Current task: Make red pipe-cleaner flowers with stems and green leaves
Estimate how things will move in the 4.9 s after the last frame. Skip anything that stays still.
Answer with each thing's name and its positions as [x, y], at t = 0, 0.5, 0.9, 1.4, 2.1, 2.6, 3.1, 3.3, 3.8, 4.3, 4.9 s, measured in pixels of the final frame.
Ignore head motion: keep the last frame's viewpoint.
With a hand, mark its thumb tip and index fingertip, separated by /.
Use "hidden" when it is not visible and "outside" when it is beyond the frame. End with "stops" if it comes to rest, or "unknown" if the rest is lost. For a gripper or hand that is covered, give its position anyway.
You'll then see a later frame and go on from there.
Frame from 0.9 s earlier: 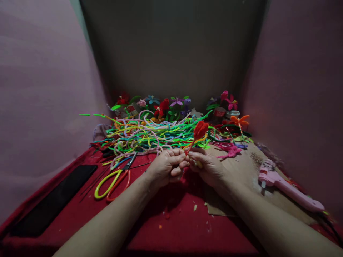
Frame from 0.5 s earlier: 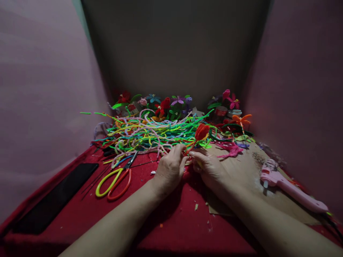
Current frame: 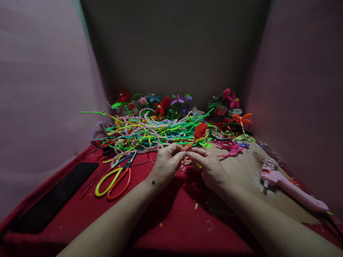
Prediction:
red pipe-cleaner flower with stem: [197, 136] [200, 137] [203, 140] [202, 137] [204, 138] [202, 136] [200, 134] [200, 133] [200, 135] stops
left hand: [188, 152]/[187, 155] [189, 155]/[186, 158] [187, 156]/[190, 158] [191, 154]/[189, 159] [188, 154]/[190, 157] [191, 154]/[187, 160] [190, 151]/[186, 157] [189, 152]/[188, 156] [191, 153]/[191, 162] [187, 156]/[189, 158] [189, 152]/[187, 158]

